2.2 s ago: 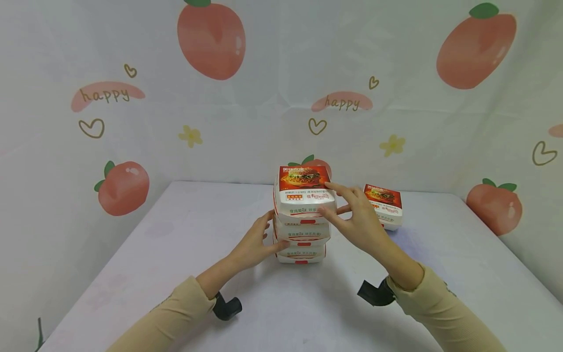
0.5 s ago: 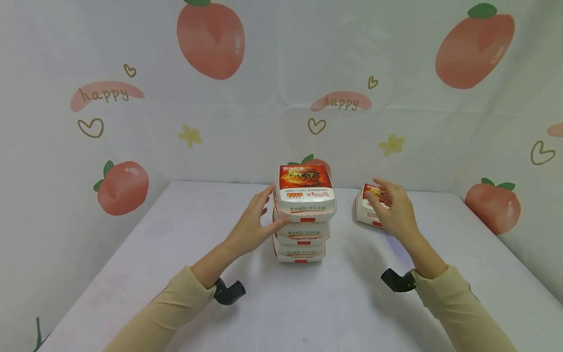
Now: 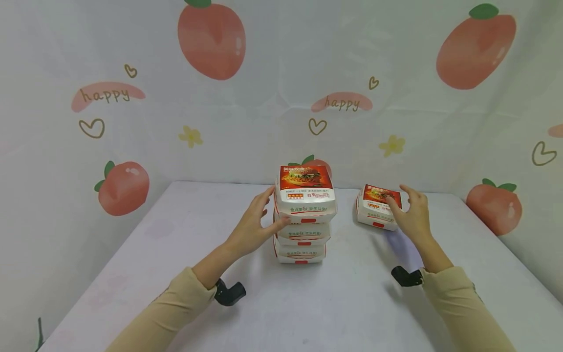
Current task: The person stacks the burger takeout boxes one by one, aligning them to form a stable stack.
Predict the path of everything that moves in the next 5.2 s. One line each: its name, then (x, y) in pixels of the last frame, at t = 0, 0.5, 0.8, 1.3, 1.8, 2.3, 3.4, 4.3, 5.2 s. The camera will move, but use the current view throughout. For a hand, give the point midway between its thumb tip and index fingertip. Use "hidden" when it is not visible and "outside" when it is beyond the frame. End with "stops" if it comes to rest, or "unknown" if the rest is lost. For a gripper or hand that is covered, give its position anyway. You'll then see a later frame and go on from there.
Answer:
red and white burger takeout box: (379, 207) (379, 207) (379, 208) (379, 207) (379, 207) (380, 206) (383, 194) (382, 185) (385, 169)
right hand: (395, 192) (393, 204) (390, 207) (389, 209) (388, 210) (390, 208) (395, 198) (395, 188) (399, 174)

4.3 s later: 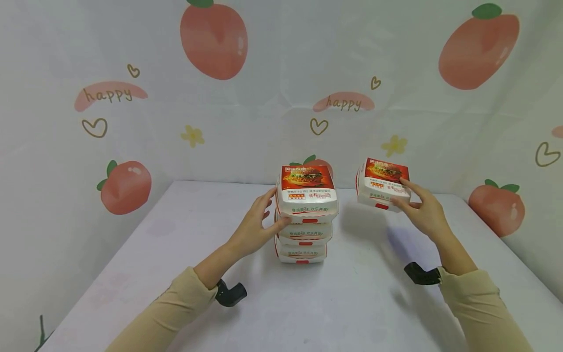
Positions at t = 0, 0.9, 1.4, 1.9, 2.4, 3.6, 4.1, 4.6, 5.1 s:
red and white burger takeout box: (384, 185) (386, 170) (385, 163) (382, 159) (377, 156) (349, 153) (335, 154) (325, 159) (317, 161)
right hand: (397, 188) (401, 174) (402, 168) (400, 165) (394, 161) (367, 159) (352, 160) (342, 163) (333, 164)

